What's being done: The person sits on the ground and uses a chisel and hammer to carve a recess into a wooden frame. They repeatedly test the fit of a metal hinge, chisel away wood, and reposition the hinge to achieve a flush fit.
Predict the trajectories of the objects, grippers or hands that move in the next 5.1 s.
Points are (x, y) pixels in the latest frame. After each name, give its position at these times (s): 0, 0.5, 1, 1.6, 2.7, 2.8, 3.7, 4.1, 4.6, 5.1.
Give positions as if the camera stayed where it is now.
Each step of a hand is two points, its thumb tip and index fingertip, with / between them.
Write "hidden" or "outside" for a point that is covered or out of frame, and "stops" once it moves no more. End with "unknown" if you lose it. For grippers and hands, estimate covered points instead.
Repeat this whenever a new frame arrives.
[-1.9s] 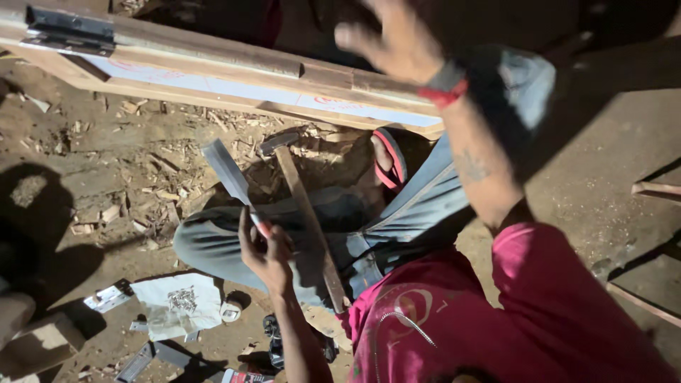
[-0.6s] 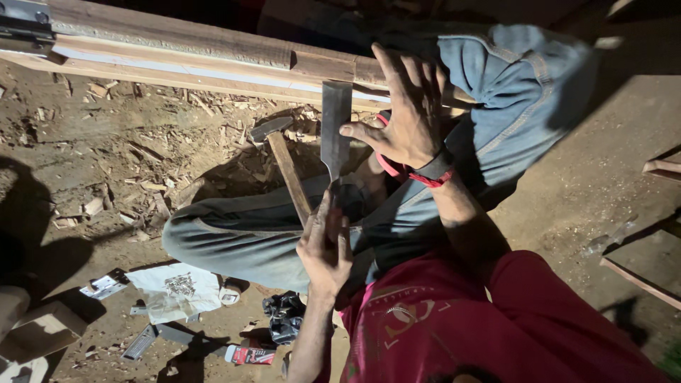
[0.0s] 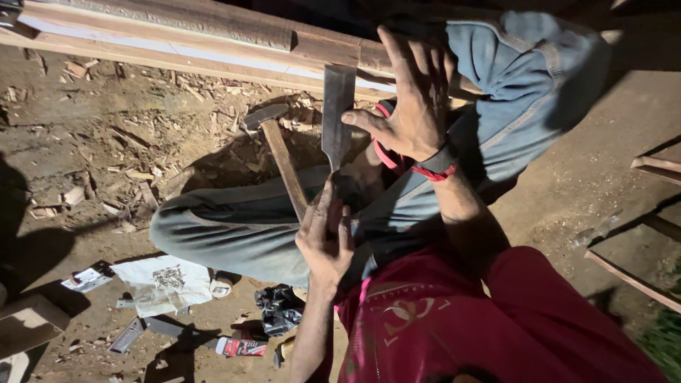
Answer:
left hand: (337, 216)/(328, 181) (326, 216)/(318, 182) (324, 215)/(316, 183) (327, 215)/(318, 182) (325, 219)/(318, 186) (325, 218)/(318, 185) (334, 207)/(324, 180) (341, 210)/(326, 181) (328, 211)/(315, 177) (340, 201)/(327, 174)

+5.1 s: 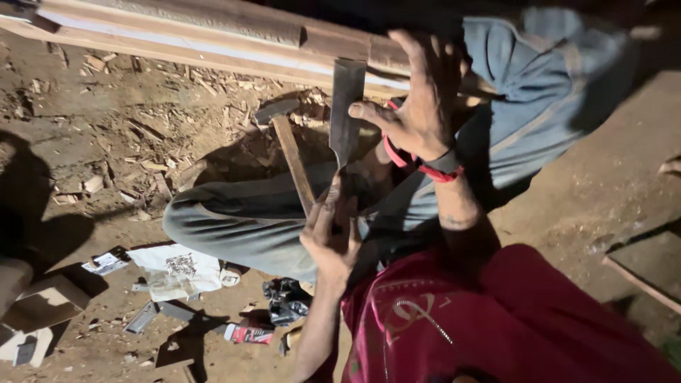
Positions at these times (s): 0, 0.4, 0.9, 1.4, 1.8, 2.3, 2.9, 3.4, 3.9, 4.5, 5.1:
wide chisel with red handle: (343, 148) (275, 188) (316, 191) (315, 180) (360, 161) (361, 155) (348, 151) (347, 146) (348, 148) (346, 148) (344, 144)
wooden frame with white panel: (239, 39) (241, 42) (253, 47) (264, 52) (274, 55) (257, 52) (247, 48) (244, 45) (237, 38) (250, 42) (250, 42)
left hand: (346, 201)/(334, 173) (307, 230)/(283, 210) (336, 237)/(310, 215) (329, 235)/(308, 207) (372, 220)/(351, 189) (379, 221)/(356, 185) (359, 218)/(342, 188) (358, 210)/(341, 183) (354, 206)/(339, 177) (360, 202)/(341, 176) (355, 200)/(336, 174)

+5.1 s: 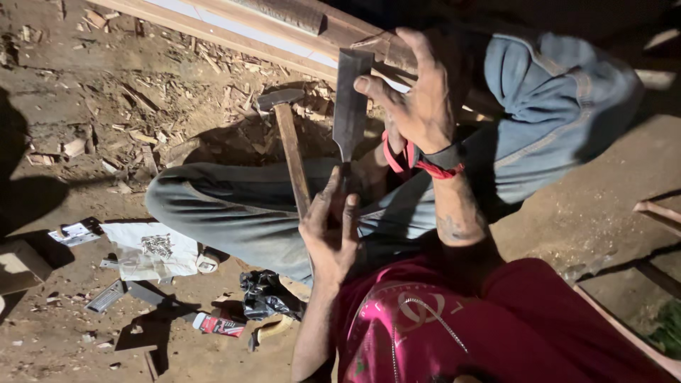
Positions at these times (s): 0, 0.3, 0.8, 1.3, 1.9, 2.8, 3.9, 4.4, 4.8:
wide chisel with red handle: (346, 140) (340, 140) (338, 122) (334, 139) (327, 136) (327, 141) (293, 138) (305, 144) (318, 147)
wooden frame with white panel: (266, 24) (265, 24) (262, 16) (257, 18) (259, 21) (255, 22) stops
left hand: (350, 199)/(334, 170) (338, 196)/(324, 167) (335, 181)/(323, 149) (336, 199)/(321, 170) (327, 196)/(313, 165) (324, 205)/(314, 176) (257, 192)/(264, 161) (281, 206)/(283, 193) (302, 212)/(304, 194)
right hand: (359, 84)/(397, 33) (362, 81)/(399, 35) (362, 68)/(395, 34) (351, 88)/(391, 21) (345, 78)/(381, 31) (343, 94)/(388, 21) (335, 104)/(399, 48) (337, 98)/(399, 48) (343, 99)/(400, 48)

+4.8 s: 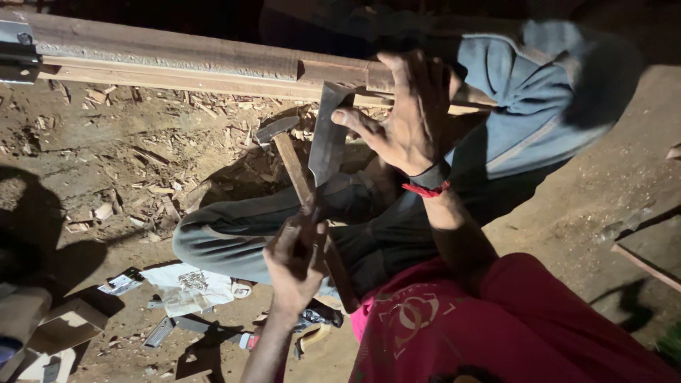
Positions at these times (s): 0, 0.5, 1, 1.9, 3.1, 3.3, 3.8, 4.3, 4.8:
wide chisel with red handle: (320, 170) (305, 170) (307, 165) (324, 170) (323, 166) (323, 165) (325, 150) (331, 162) (336, 148)
left hand: (317, 237)/(316, 218) (295, 234)/(296, 226) (295, 229)/(292, 203) (327, 234)/(322, 221) (328, 225)/(321, 209) (329, 223)/(321, 210) (329, 208)/(316, 181) (336, 222)/(323, 192) (339, 205)/(326, 175)
right hand: (336, 118)/(383, 58) (329, 130)/(383, 49) (328, 124)/(381, 49) (333, 115)/(377, 56) (328, 110)/(374, 49) (330, 110)/(376, 57) (330, 90)/(371, 52) (335, 110)/(379, 48) (342, 95)/(377, 50)

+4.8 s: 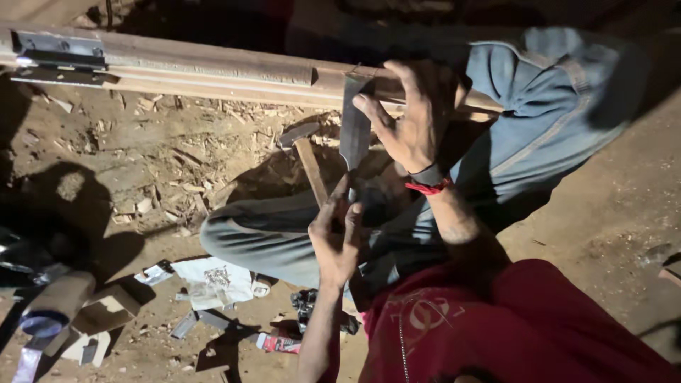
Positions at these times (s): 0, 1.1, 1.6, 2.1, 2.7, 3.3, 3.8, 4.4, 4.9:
wide chisel with red handle: (352, 154) (336, 157) (330, 149) (229, 209) (225, 136) (236, 145) stops
loose metal hinge: (154, 273) (154, 273) (154, 273) (154, 273) (154, 273) (153, 267) (150, 271) (287, 222) (333, 209)
wooden frame with white panel: (261, 77) (259, 80) (261, 77) (240, 81) (300, 54) (299, 30) (282, 37) (242, 100) (242, 100)
left hand: (353, 206)/(342, 179) (336, 214)/(326, 186) (334, 206)/(323, 178) (287, 226)/(270, 208) (271, 136)/(223, 133) (156, 243)/(147, 263) (158, 249)/(155, 247) (296, 212)/(286, 211) (327, 198)/(326, 188)
right hand: (359, 104)/(391, 65) (337, 107)/(376, 64) (333, 93)/(370, 62) (355, 65)/(360, 36) (345, 23)/(345, 8) outside outside (307, 166)/(297, 157) (343, 180)/(317, 155)

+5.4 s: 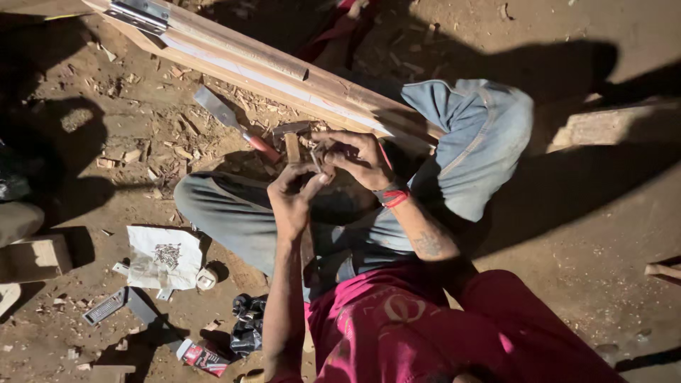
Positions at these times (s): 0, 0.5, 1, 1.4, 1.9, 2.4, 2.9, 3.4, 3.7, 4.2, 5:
wide chisel with red handle: (234, 123) (234, 123) (234, 123) (234, 123) (234, 123) (234, 123) (234, 123) (234, 123) (234, 123) (234, 123) (270, 149)
loose metal hinge: (320, 161) (323, 99) (323, 93) (326, 96) (328, 96) (330, 98) (329, 95) (328, 94) (328, 98) (217, 124) (211, 117)
wooden frame with white panel: (261, 70) (261, 70) (261, 70) (261, 70) (261, 70) (261, 70) (261, 70) (261, 70) (261, 70) (274, 74) (268, 59)
left hand: (323, 178)/(318, 170) (323, 109)/(323, 111) (328, 100)/(323, 111) (326, 92)/(327, 112) (315, 89)/(324, 117) (324, 100)/(328, 114) (321, 97)/(326, 112) (322, 92)/(321, 97) (314, 103)/(313, 105) (223, 123)/(222, 131) (287, 193)/(269, 168)
right hand: (327, 159)/(318, 138) (356, 69)/(353, 57) (343, 99)/(354, 96) (342, 101)/(353, 95) (334, 97)/(341, 85) (311, 86)/(316, 74) (341, 99)/(343, 85) (348, 100)/(352, 90) (350, 96)/(351, 85) (356, 79)/(367, 84) (366, 68)/(371, 63)

